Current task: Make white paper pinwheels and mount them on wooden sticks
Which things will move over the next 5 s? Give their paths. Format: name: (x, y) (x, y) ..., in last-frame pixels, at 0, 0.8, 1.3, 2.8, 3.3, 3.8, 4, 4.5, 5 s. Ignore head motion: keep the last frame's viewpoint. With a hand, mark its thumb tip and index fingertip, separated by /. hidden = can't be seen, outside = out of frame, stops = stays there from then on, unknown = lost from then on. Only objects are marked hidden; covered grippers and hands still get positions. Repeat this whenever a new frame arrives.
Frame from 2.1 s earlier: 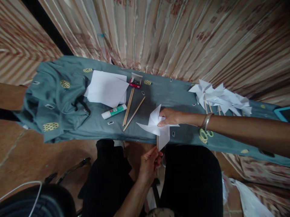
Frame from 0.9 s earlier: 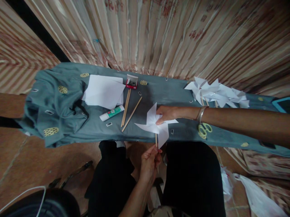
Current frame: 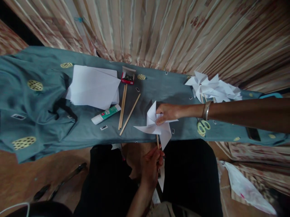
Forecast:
white paper pinwheel on a wooden stick: (157, 125) (156, 123) (159, 124) (184, 81) (180, 75) (188, 78) (190, 80) (186, 82) (190, 85)
left hand: (163, 149)/(163, 147) (162, 148)/(162, 148) (165, 150)/(161, 147) (187, 111)/(176, 107) (183, 112)/(176, 109) (182, 115)/(176, 111) (182, 115)/(176, 112) (181, 116)/(175, 113) (182, 118)/(177, 115)
right hand: (157, 124)/(159, 123) (157, 124)/(159, 123) (159, 120)/(159, 119) (176, 125)/(171, 124) (169, 120)/(166, 122) (201, 99)/(189, 101) (198, 99)/(188, 106) (213, 95)/(206, 93) (208, 96)/(202, 97)

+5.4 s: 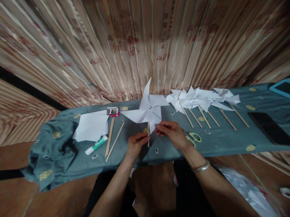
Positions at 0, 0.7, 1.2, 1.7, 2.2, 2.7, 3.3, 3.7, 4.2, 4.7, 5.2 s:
white paper pinwheel on a wooden stick: (150, 109) (156, 112) (150, 110) (149, 109) (155, 112) (152, 112) (149, 110) (152, 110) (154, 108) (173, 97) (170, 102)
left hand: (151, 137)/(149, 135) (155, 141)/(152, 138) (152, 138)/(150, 136) (151, 139)/(150, 135) (155, 142)/(153, 138) (153, 140)/(152, 137) (156, 140)/(154, 137) (160, 139)/(158, 136) (163, 138)/(161, 135) (161, 139)/(158, 134) (159, 139)/(157, 135)
right hand: (155, 125)/(155, 130) (171, 113)/(171, 110) (159, 123)/(160, 127) (165, 121)/(162, 124) (166, 117)/(165, 113) (159, 124)/(162, 130) (156, 133)/(156, 132) (153, 131)/(156, 135) (155, 128)/(159, 133) (171, 112)/(179, 118) (169, 115)/(175, 120)

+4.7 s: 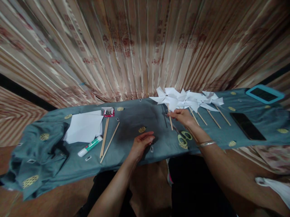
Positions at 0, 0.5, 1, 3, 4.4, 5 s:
white paper pinwheel on a wooden stick: (167, 98) (164, 103) (163, 104) stops
white square paper sheet: (84, 127) (84, 127) (84, 127) (80, 129) (75, 138) (106, 146)
left hand: (156, 138)/(153, 133) (155, 138)/(153, 134) (155, 138)/(153, 134) (75, 138)/(80, 129) (73, 140)/(75, 132) (117, 144)/(111, 131)
right hand: (165, 113)/(172, 118) (164, 116)/(168, 121) (165, 115)/(167, 118) (98, 147)/(98, 150) (86, 133)/(97, 133) (135, 153)/(126, 151)

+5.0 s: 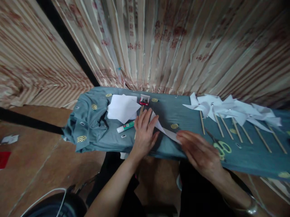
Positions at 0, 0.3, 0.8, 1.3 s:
white square paper sheet: (162, 128) (181, 145) (181, 139) (178, 134)
left hand: (157, 130)/(158, 116) (158, 142)/(166, 138) (161, 148)/(165, 144) (161, 142)/(162, 133)
right hand: (181, 144)/(174, 139) (190, 164)/(183, 158) (187, 151)/(182, 150) (181, 138)/(180, 133)

